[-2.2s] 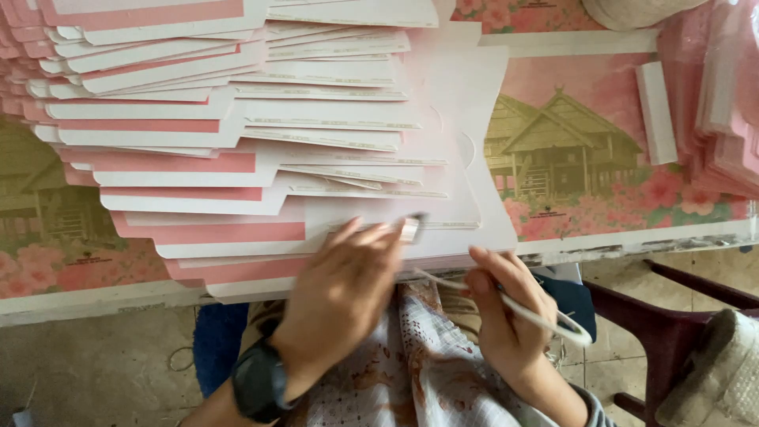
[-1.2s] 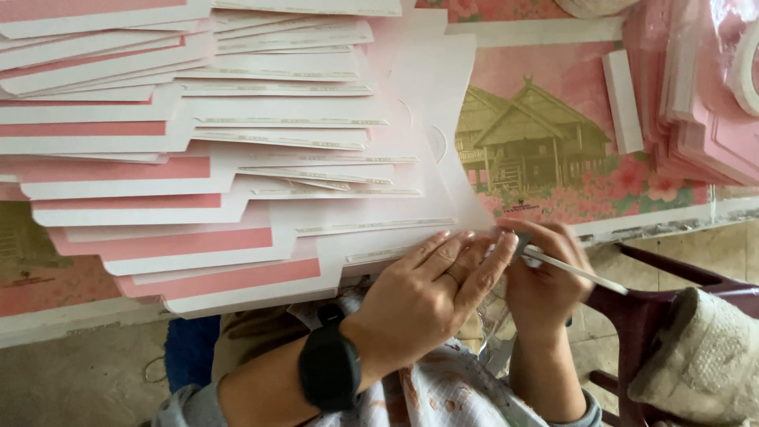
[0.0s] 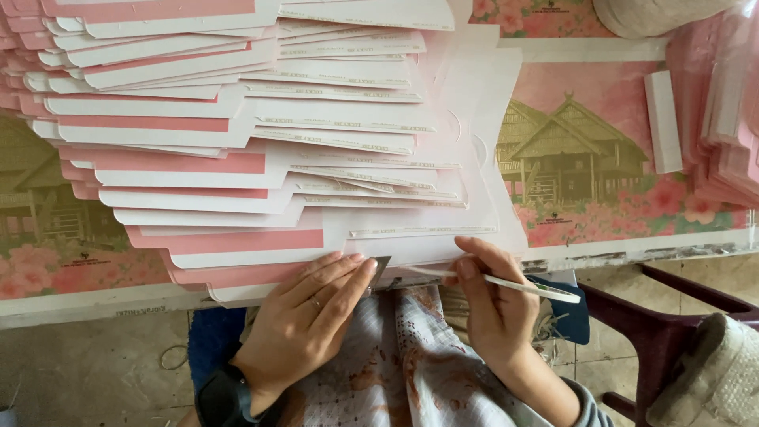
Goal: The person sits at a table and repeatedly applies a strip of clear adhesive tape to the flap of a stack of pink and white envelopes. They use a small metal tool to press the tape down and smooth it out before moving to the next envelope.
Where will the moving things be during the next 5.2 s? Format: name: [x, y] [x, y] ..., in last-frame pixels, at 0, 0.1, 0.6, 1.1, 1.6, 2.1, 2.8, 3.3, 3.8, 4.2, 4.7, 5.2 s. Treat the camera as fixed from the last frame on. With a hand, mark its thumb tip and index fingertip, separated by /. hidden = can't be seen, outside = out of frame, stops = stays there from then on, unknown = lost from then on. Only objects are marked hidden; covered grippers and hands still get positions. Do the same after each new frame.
thin white tape roll: [531, 288] [524, 289] [601, 286] [626, 303] [592, 314] [508, 300] [575, 286] [572, 287] [527, 308] [561, 299] [591, 284] [586, 291]
small metal blade: [378, 269] [382, 275] [402, 269] [471, 241] [479, 236] [374, 276] [526, 251] [419, 206] [389, 242] [386, 271] [552, 255] [457, 221]
pink and white envelope: [332, 257] [332, 257] [332, 257] [332, 257] [321, 237] [319, 230] [319, 230] hidden hidden hidden hidden hidden
pink and white envelope: hidden hidden hidden hidden hidden [348, 259] [348, 259] [317, 228] [311, 227] [311, 227] [311, 227] hidden
pink and white envelope: hidden hidden hidden hidden hidden hidden hidden hidden [340, 263] [340, 263] [340, 263] [323, 232]
left hand: [349, 289]/[372, 267] [351, 299]/[377, 272] [394, 287]/[402, 264] [429, 259]/[466, 242] [487, 289]/[478, 234] [356, 299]/[370, 272] [498, 291]/[530, 256] [377, 227]/[414, 202] [375, 274]/[377, 244] [366, 297]/[382, 267] [515, 287]/[549, 257] [415, 249]/[456, 222]
right hand: [470, 265]/[462, 243] [458, 262]/[452, 242] [542, 239]/[546, 234] [576, 241]/[584, 254] [539, 262]/[542, 245] [443, 263]/[437, 239] [525, 242]/[525, 232] [551, 280]/[530, 218] [461, 274]/[458, 248] [505, 252]/[510, 240] [524, 237]/[528, 233] [550, 277]/[528, 224]

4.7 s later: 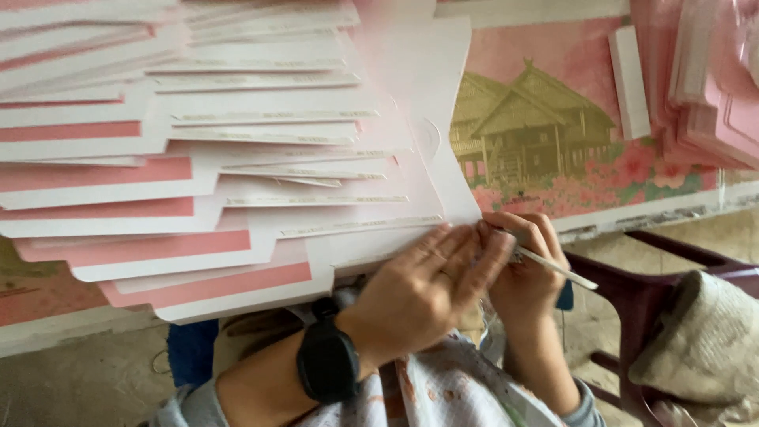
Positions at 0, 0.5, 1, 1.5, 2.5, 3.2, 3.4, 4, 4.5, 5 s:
thin white tape roll: [555, 267] [544, 278] [492, 302] [494, 292] [527, 282] [462, 299] [480, 293] [564, 273] [549, 295] [452, 286]
small metal blade: [510, 242] [410, 213] [335, 254] [339, 269] [375, 205] [320, 273] [332, 269] [509, 248] [427, 228] [314, 275]
pink and white envelope: [311, 263] [273, 234] [264, 231] [264, 231] hidden hidden hidden hidden hidden hidden
pink and white envelope: hidden hidden [297, 265] [297, 265] [266, 238] [264, 231] [264, 231] [264, 231] hidden hidden
pink and white envelope: hidden hidden hidden hidden hidden [303, 260] [303, 260] [303, 260] [273, 232] [268, 231]
left hand: [475, 277]/[505, 246] [369, 245]/[406, 216] [331, 281]/[323, 251] [323, 290]/[335, 271] [336, 229]/[367, 202] [309, 294]/[314, 269] [311, 298]/[327, 266] [468, 275]/[502, 250] [427, 279]/[423, 229] [297, 299]/[304, 271]
right hand: [487, 222]/[490, 218] [506, 268]/[485, 211] [419, 269]/[415, 239] [425, 253]/[433, 229] [493, 260]/[480, 209] [396, 260]/[388, 236] [419, 255]/[418, 230] [502, 228]/[502, 226] [500, 255]/[495, 232] [384, 257]/[378, 229]

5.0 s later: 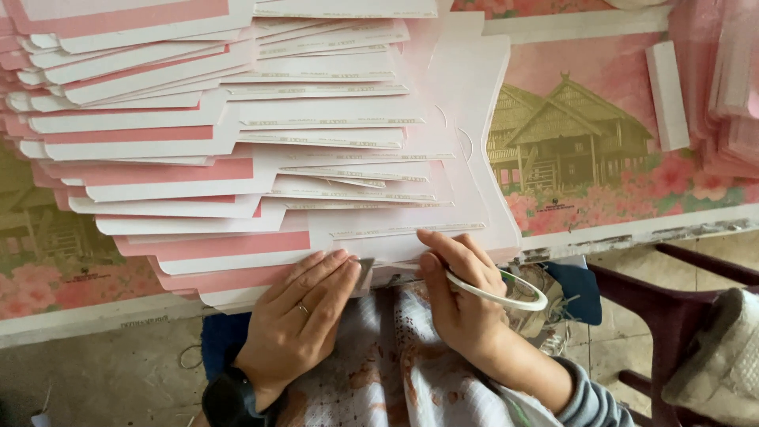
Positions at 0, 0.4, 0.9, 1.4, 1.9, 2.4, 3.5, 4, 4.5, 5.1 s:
thin white tape roll: [497, 287] [585, 281] [601, 294] [577, 333] [490, 287] [569, 274] [544, 286] [529, 257] [530, 264] [543, 271]
small metal blade: [364, 273] [387, 268] [482, 234] [497, 230] [379, 274] [453, 259] [468, 243] [433, 229] [410, 219] [409, 225]
left hand: [347, 294]/[356, 268] [378, 281]/[384, 264] [430, 248]/[481, 235] [487, 265]/[502, 227] [349, 307]/[376, 271] [432, 296]/[446, 260] [454, 272]/[470, 236] unknown
right hand: [430, 257]/[425, 231] [527, 235]/[540, 226] [556, 235]/[553, 239] [507, 295]/[509, 286] [422, 258]/[420, 231] [512, 230]/[517, 229] [492, 239]/[492, 218] [482, 213]/[489, 191] [490, 217]/[496, 194] [502, 221]/[504, 199]

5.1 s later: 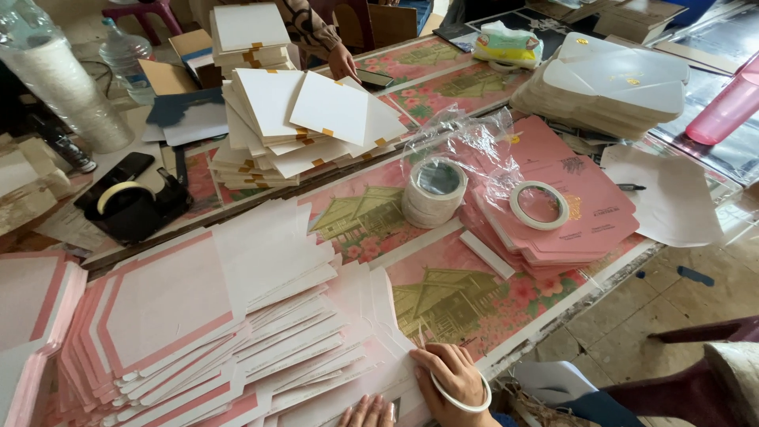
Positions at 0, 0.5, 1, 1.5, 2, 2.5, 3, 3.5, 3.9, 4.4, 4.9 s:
thin white tape roll: [461, 388] [460, 388] [461, 390] [463, 387] [456, 391] [466, 391] [422, 407] [467, 386] [475, 372] [481, 373] [472, 385]
small metal blade: [394, 410] [381, 406] [368, 401] [350, 385] [348, 404] [328, 410] outside [330, 424] [351, 410] [383, 382] [389, 381]
right hand: [421, 366]/[415, 352] [420, 366]/[414, 351] [422, 365]/[415, 351] [425, 365]/[418, 352] [433, 371]/[424, 346] [436, 369]/[424, 348] [379, 408]/[366, 396] [416, 375]/[411, 364] [430, 364]/[431, 363] [432, 360]/[430, 351] [425, 375]/[415, 357]

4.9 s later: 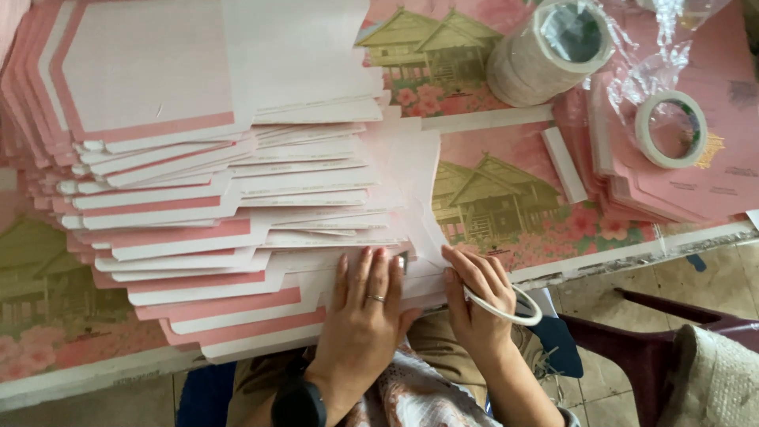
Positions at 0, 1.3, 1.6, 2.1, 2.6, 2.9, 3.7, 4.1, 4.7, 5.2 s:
thin white tape roll: [503, 304] [502, 283] [526, 285] [518, 326] [451, 306] [524, 302] [508, 319] [530, 333] [499, 270] [495, 269]
small metal blade: [402, 261] [460, 261] [442, 262] [418, 275] [364, 301] [377, 314] [377, 261] [439, 281] [291, 306] [294, 316]
left hand: [423, 308]/[402, 259] [427, 288]/[454, 258] [424, 274]/[438, 259] [397, 298]/[414, 269] [339, 331]/[357, 299] [355, 328]/[376, 305] [354, 281]/[373, 254] [421, 328]/[437, 278] [289, 316]/[281, 296] [284, 315]/[284, 305]
right hand: [450, 272]/[444, 250] [457, 254]/[460, 263] [481, 264]/[472, 248] [451, 308]/[442, 290] [401, 290]/[395, 263] [477, 270]/[485, 258] [474, 293]/[457, 258] [460, 301]/[460, 301] [474, 232]/[465, 220] [471, 232]/[461, 224]

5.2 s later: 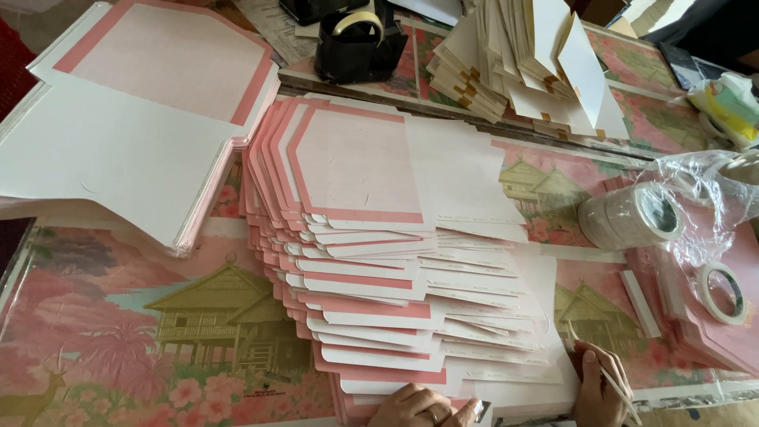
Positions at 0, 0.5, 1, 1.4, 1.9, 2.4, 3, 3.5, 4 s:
thin white tape roll: [619, 394] [621, 394] [635, 402] [648, 412] [670, 426] outside outside outside outside
small metal blade: [482, 410] [474, 414] [477, 400] [532, 392] [537, 384] [532, 414] [607, 409] [561, 373] [577, 389]
left hand: [459, 407]/[480, 399] [469, 406]/[469, 408] [480, 406]/[476, 397] outside/[534, 390] [525, 411]/[543, 382] outside/[530, 410] outside/[610, 408] [527, 391]/[572, 371] [562, 417]/[573, 388]
right hand: [593, 354]/[578, 345] [595, 355]/[582, 345] [599, 366]/[606, 352] [611, 374]/[605, 362] [620, 389]/[616, 376] [561, 408]/[554, 383] [606, 396]/[605, 390] [651, 411]/[619, 376] [615, 424]/[604, 409]

